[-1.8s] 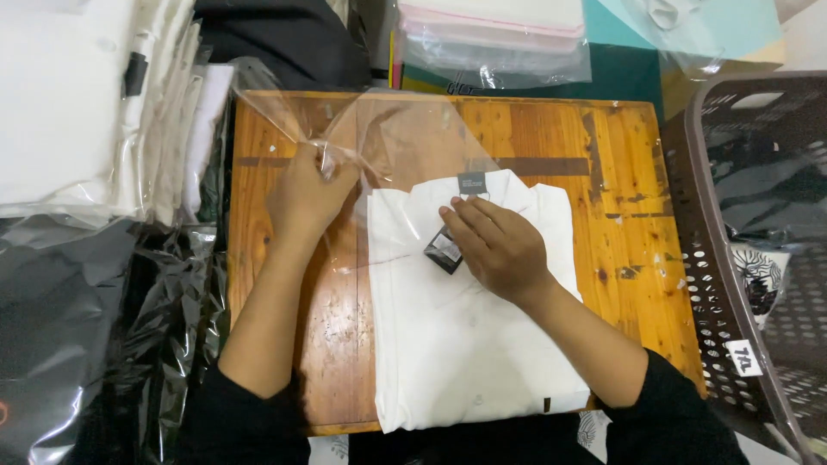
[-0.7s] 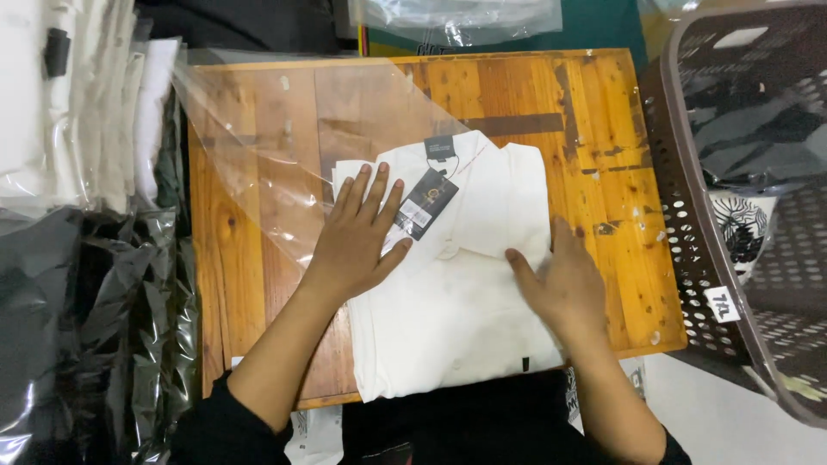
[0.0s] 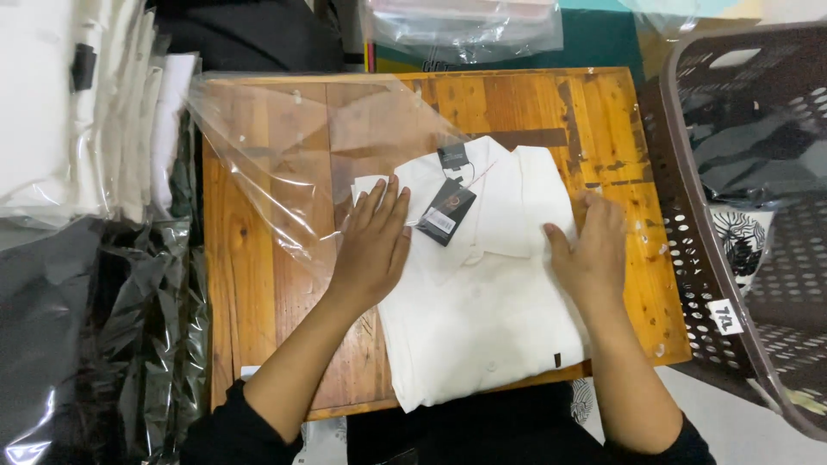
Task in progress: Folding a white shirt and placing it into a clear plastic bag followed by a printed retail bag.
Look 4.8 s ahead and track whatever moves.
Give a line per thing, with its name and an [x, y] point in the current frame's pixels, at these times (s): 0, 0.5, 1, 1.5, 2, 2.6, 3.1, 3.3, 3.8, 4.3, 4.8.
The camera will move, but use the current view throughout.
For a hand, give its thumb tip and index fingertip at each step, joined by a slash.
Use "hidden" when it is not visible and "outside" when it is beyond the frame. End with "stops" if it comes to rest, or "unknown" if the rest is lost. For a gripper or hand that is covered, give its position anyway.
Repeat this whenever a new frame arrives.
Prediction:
folded white shirt with tag: [476, 278] [468, 281] [468, 281] [468, 281] [475, 274] [551, 285] [509, 303] [505, 302] [499, 272] [502, 250] [506, 245]
clear plastic bag: [333, 168] [407, 126] [314, 79] [316, 142] [327, 143] [330, 150] [332, 151] [334, 152] [338, 157] [331, 166] [344, 171]
left hand: [408, 228]/[410, 190] [442, 233]/[401, 154] [267, 215]/[192, 164] [326, 212]/[310, 164] [415, 237]/[401, 170] [387, 207]/[404, 171] [397, 217]/[416, 181] [402, 223]/[423, 185] [423, 244]/[427, 192] [400, 251]/[405, 211] [372, 294]/[371, 284]
right hand: [551, 225]/[573, 206] [482, 117]/[476, 85] [331, 166]/[293, 166] [420, 262]/[406, 230] [529, 206]/[545, 218] [595, 226]/[605, 206] [479, 223]/[463, 197] [465, 206]/[460, 195] [493, 165]/[503, 152] [419, 340]/[414, 295] [443, 305]/[427, 292]

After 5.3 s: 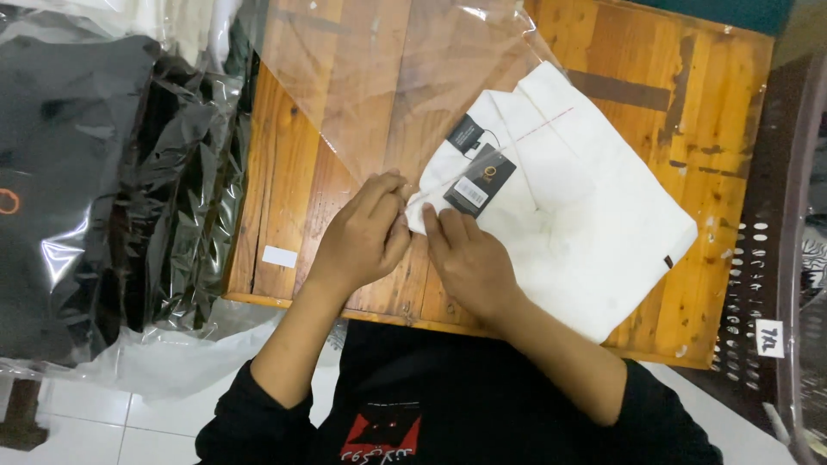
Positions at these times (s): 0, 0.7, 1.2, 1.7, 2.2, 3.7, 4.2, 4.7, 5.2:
folded white shirt with tag: [558, 204] [543, 204] [499, 194] [478, 201] [491, 204] [503, 175] [526, 100] [548, 59] [541, 86]
clear plastic bag: [401, 71] [406, 64] [406, 70] [421, 67] [485, 87] [503, 137] [526, 98] [545, 68] [539, 94]
left hand: [405, 219]/[401, 214] [394, 211]/[389, 220] [385, 204]/[382, 217] [372, 192]/[367, 189] [383, 174]/[379, 181] [406, 194]/[387, 150] [428, 151]/[405, 94] [427, 153]/[399, 109] [430, 197]/[400, 139]
right hand: [439, 239]/[430, 209] [503, 262]/[503, 210] [452, 229]/[459, 182] [567, 86]/[566, 83] [604, 169]/[599, 168] [604, 239]/[616, 211] [616, 196]/[628, 173] [636, 201]/[663, 166] [617, 240]/[642, 206]

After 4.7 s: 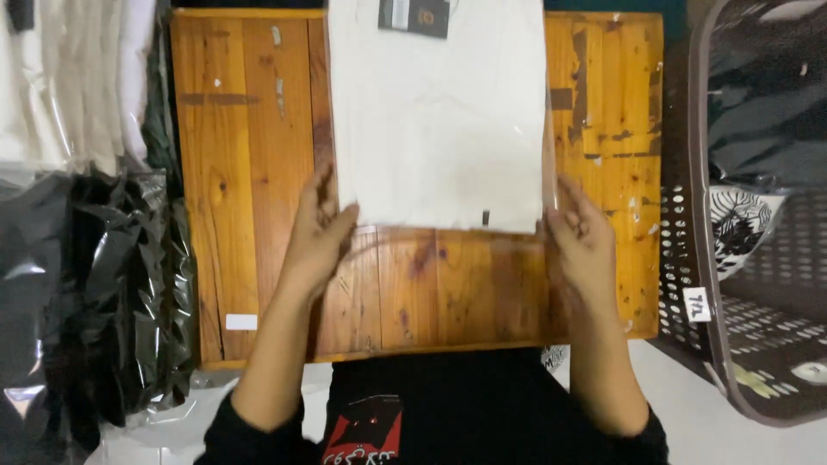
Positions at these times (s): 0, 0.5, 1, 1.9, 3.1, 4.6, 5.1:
folded white shirt with tag: [439, 106] [440, 129] [438, 191] [438, 194] [441, 195] [436, 213] [435, 217]
clear plastic bag: [439, 114] [440, 137] [438, 201] [438, 203] [441, 203] [437, 219] [436, 220]
left hand: [351, 211]/[320, 171] [359, 254]/[323, 204] [432, 267]/[395, 207] [432, 155]/[402, 93] [410, 351]/[385, 299] [356, 312]/[353, 306] [374, 317]/[358, 307]
right hand: [548, 216]/[567, 177] [543, 249]/[560, 214] [469, 246]/[487, 193] [439, 161]/[453, 101] [552, 307]/[561, 300] [421, 369]/[417, 321] [430, 366]/[433, 310]

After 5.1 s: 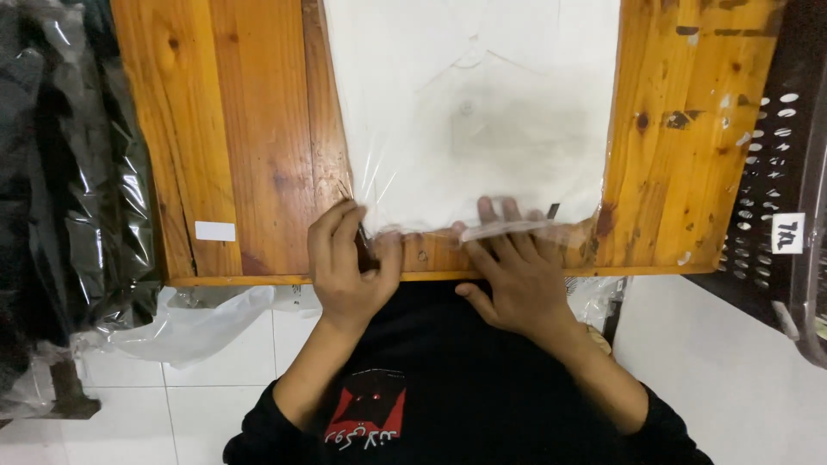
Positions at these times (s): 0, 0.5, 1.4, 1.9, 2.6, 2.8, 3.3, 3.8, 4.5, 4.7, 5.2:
folded white shirt with tag: [474, 88] [474, 82] [478, 71] [478, 78] [500, 131] [480, 172] [464, 213] outside outside outside outside
clear plastic bag: [474, 93] [474, 88] [478, 83] [477, 87] [498, 146] [482, 181] [463, 218] outside outside outside outside
left hand: [385, 223]/[364, 208] [357, 227]/[364, 216] [366, 268]/[366, 245] [370, 259]/[349, 209] [343, 202]/[305, 113] [359, 164]/[313, 94] [228, 176]/[187, 39] [483, 160]/[512, 82] [481, 215]/[513, 165] [480, 212]/[509, 168] [464, 245]/[474, 200]
right hand: [452, 286]/[458, 219] [490, 270]/[519, 220] [541, 245]/[549, 221] [558, 258]/[571, 202] [495, 293]/[503, 223] [542, 322]/[520, 281] [670, 313]/[689, 274] [634, 161]/[742, 150] [554, 162]/[567, 143] [515, 196]/[521, 181] [483, 240]/[487, 214]

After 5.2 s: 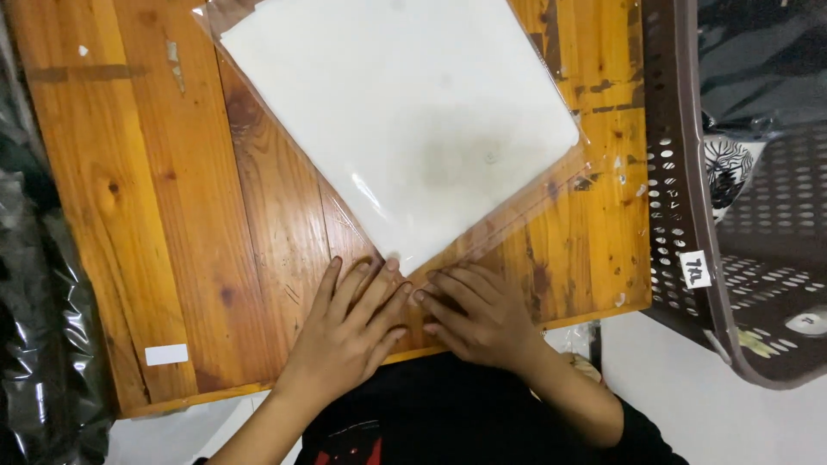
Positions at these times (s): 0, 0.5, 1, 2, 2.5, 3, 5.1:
folded white shirt with tag: [403, 101] [406, 125] [410, 129] [405, 123] [408, 126] [413, 134] [376, 158]
clear plastic bag: [406, 106] [409, 131] [413, 135] [408, 129] [411, 133] [416, 139] [376, 169]
left hand: [407, 328]/[409, 285] [404, 329]/[402, 289] [402, 331]/[401, 293] [401, 330]/[398, 295] [402, 330]/[398, 294] [401, 331]/[399, 293] [251, 311]/[258, 292]
right hand: [422, 322]/[422, 298] [416, 309]/[409, 285] [414, 302]/[407, 289] [428, 293]/[414, 285] [429, 287]/[415, 282] [420, 298]/[407, 291] [637, 255]/[676, 248]

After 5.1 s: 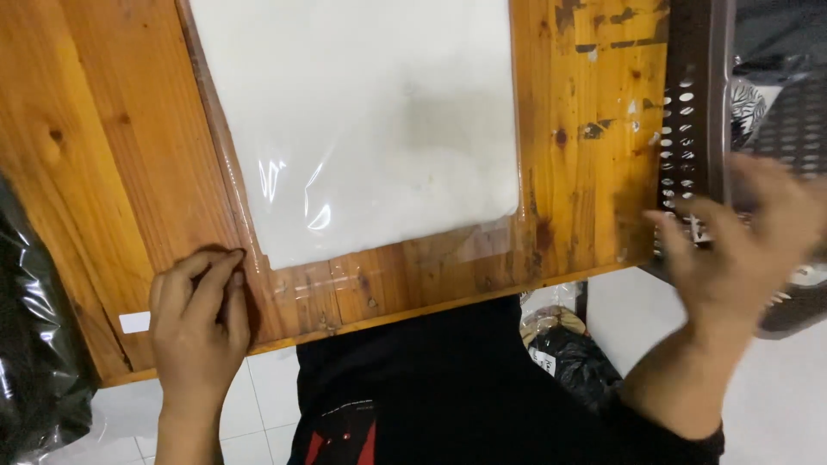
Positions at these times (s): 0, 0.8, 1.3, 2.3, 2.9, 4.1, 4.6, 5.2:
folded white shirt with tag: [364, 97] [383, 87] [381, 92] [378, 95] [382, 96] [386, 94] [373, 90] [343, 109]
clear plastic bag: [364, 110] [382, 98] [381, 101] [378, 102] [382, 101] [386, 96] [374, 92] [343, 109]
thin adhesive backing strip: hidden [678, 212] [668, 213] [639, 197] [631, 167] [635, 164] [613, 168] hidden
left hand: [230, 272]/[237, 251] [266, 266]/[244, 245] [266, 272]/[270, 260] [295, 275]/[291, 264] [272, 270]/[272, 267] [281, 247]/[275, 251] [346, 244]/[307, 193] [124, 344]/[92, 320]
right hand: [652, 206]/[694, 198] [543, 202]/[535, 213] [536, 202]/[538, 202] [533, 208]/[538, 214] [536, 202]/[543, 204] [534, 183]/[537, 189] [491, 198]/[515, 124] [410, 240]/[415, 189]

